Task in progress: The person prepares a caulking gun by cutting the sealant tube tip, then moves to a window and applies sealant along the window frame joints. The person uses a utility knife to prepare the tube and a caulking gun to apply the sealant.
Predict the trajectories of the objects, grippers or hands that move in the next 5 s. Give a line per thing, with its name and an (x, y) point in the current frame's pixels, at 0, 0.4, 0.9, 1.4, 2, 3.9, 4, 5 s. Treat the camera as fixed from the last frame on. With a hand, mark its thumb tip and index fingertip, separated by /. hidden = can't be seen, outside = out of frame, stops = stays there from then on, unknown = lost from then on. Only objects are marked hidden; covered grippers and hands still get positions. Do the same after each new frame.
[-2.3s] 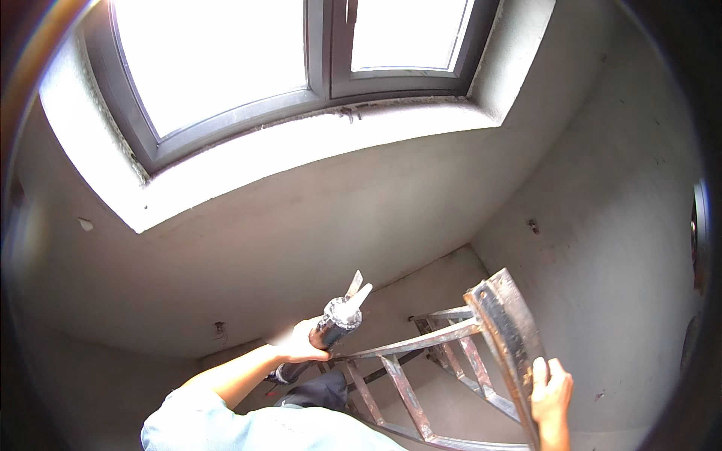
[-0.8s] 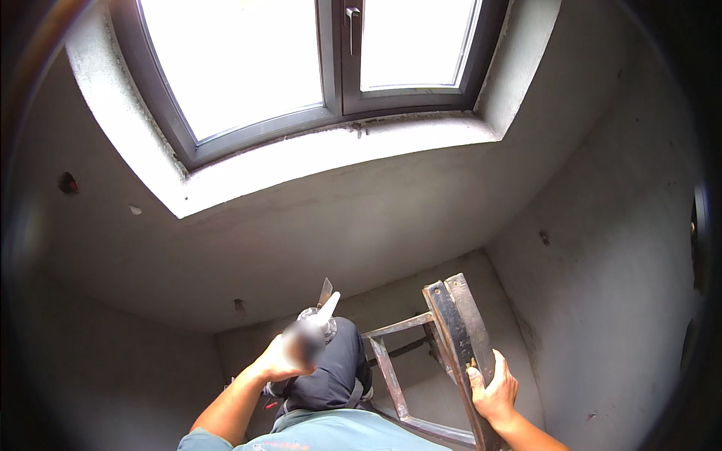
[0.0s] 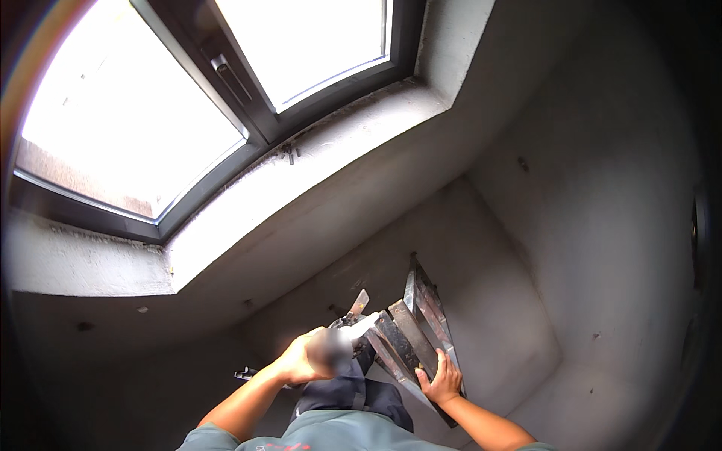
black caulking gun: (316, 354) (329, 362) (328, 369) (332, 367) (337, 389) outside outside (483, 107)
green utility knife: (355, 309) (380, 311) (388, 295) (346, 287) (397, 256) (277, 176) stops
left hand: (337, 372)/(342, 346) (341, 384)/(355, 353) (342, 397)/(351, 370) (350, 391)/(353, 365) (362, 403)/(355, 384) outside unknown
right hand: (417, 371)/(440, 349) (419, 364)/(436, 348) (418, 350)/(434, 340) (343, 337)/(333, 334) (386, 301)/(359, 290) (387, 296)/(360, 279) (394, 289)/(362, 273) (563, 254)/(536, 225)

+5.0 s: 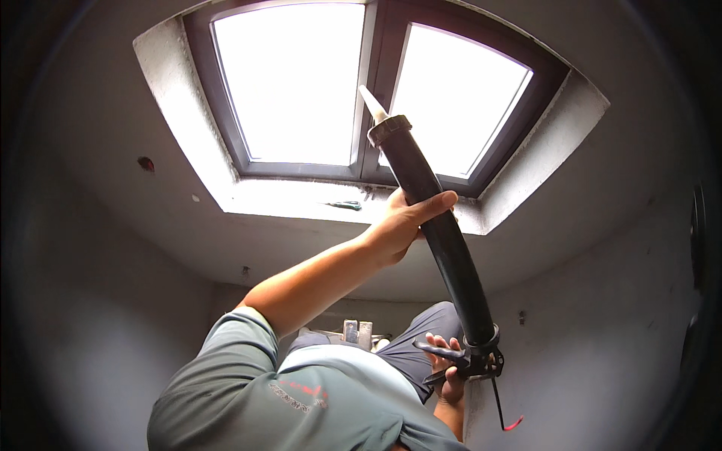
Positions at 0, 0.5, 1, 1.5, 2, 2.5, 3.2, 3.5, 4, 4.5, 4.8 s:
black caulking gun: (443, 237) (458, 254) (464, 257) (466, 261) (455, 257) (430, 267) (429, 275) (446, 256) (470, 220) (484, 160) (485, 157)
left hand: (449, 199)/(444, 201) (462, 217)/(459, 213) (470, 227)/(468, 219) (473, 233)/(469, 225) (458, 225)/(456, 221) (406, 223)/(410, 223) (409, 230)/(414, 234) (436, 219)/(442, 223) (457, 152)/(447, 157) (449, 81)/(448, 90) (447, 81)/(450, 87)
right hand: (453, 374)/(449, 342) (472, 376)/(448, 362) (479, 376)/(451, 367) (477, 383)/(453, 362) (479, 378)/(449, 369) (517, 377)/(467, 350) (480, 380)/(460, 360) (466, 369)/(462, 345) (477, 325)/(466, 296) (501, 262)/(485, 237) (503, 260)/(485, 239)

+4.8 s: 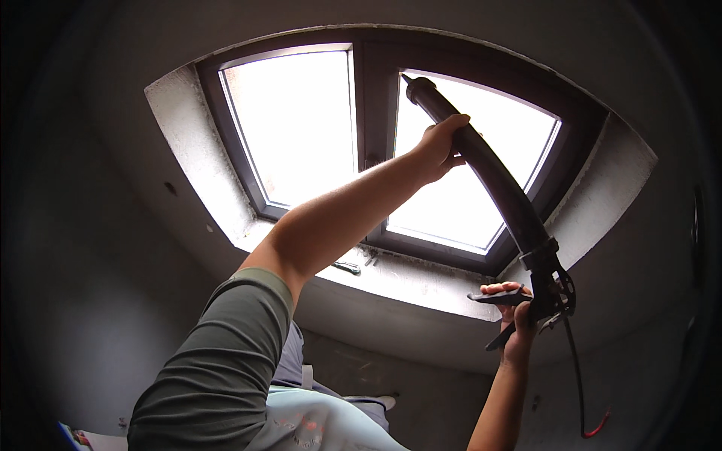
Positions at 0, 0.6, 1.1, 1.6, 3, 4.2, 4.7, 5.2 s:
black caulking gun: (505, 192) (500, 186) (505, 189) (504, 186) (503, 188) (491, 203) (488, 210) (486, 216)
left hand: (465, 117)/(469, 127) (477, 122)/(471, 133) (480, 122)/(473, 132) (481, 122)/(473, 134) (476, 127)/(469, 143) (466, 154)/(465, 169) (462, 166)/(464, 180) (460, 176)/(460, 188)
right hand: (529, 307)/(507, 287) (548, 307)/(506, 298) (554, 309)/(510, 296) (558, 306)/(513, 296) (567, 301)/(520, 304) (561, 300)/(519, 329) (556, 300)/(518, 332) (557, 297)/(513, 309)

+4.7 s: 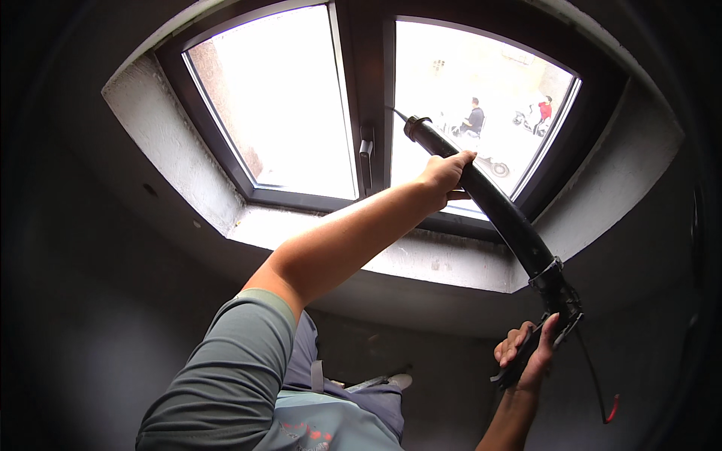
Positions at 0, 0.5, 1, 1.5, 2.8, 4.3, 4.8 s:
black caulking gun: (502, 212) (500, 217) (497, 219) (494, 224) (490, 245) (467, 207) (477, 219)
left hand: (473, 153)/(474, 166) (470, 162)/(469, 174) (468, 165)/(468, 178) (466, 176)/(464, 188) (466, 203)/(463, 214) (463, 178)/(466, 197) (465, 181)/(468, 202)
right hand: (562, 316)/(523, 344) (563, 316)/(520, 323) (561, 317)/(521, 318) (558, 317)/(518, 327) (547, 323)/(517, 337) (508, 293)/(525, 274) (500, 300)/(528, 288)

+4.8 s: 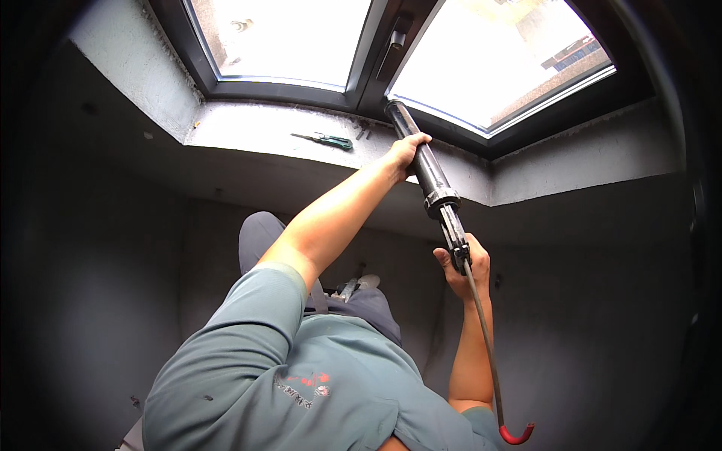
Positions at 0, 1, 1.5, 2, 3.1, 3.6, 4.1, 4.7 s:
black caulking gun: (432, 178) (431, 177) (431, 173) (438, 180) (455, 186) (467, 195) (474, 201) (482, 209)
left hand: (431, 137)/(426, 148) (429, 138)/(426, 149) (432, 139)/(429, 149) (439, 141)/(434, 151) (462, 153)/(458, 162) (474, 162)/(471, 171) (482, 168)/(478, 177) (493, 177)/(488, 185)
right hand: (434, 251)/(453, 245) (436, 253)/(461, 249) (439, 251)/(466, 250) (442, 250)/(471, 259) (447, 256)/(475, 272) (455, 262)/(480, 278) (461, 263)/(480, 279) (463, 266)/(483, 279)

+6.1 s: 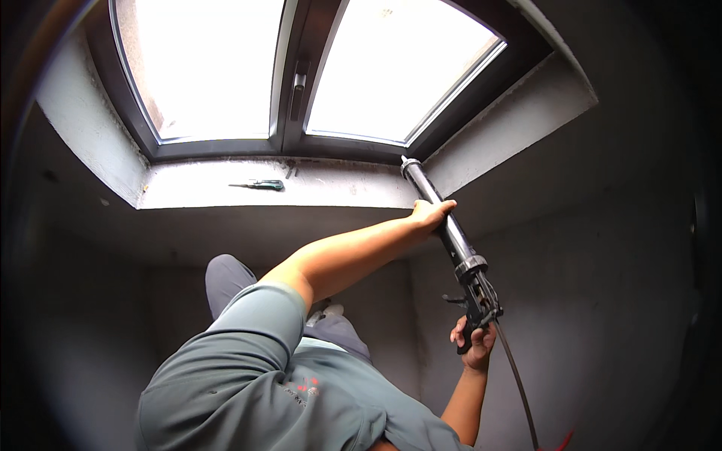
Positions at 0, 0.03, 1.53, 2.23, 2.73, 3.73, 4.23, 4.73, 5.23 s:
black caulking gun: (455, 239) (457, 240) (433, 199) (435, 215) (423, 208) (414, 182) (408, 174) stops
left hand: (452, 202)/(442, 211) (454, 201)/(443, 211) (464, 140)/(441, 132) (464, 177)/(453, 177) (463, 147)/(449, 159) (443, 110)/(425, 114) stops
right hand: (476, 329)/(466, 319) (470, 335)/(465, 324) (410, 296)/(395, 263) (425, 343)/(421, 336) (395, 281)/(404, 264) (418, 254)/(429, 237) (411, 245)/(417, 232) (402, 240)/(409, 234) (399, 243)/(408, 242)

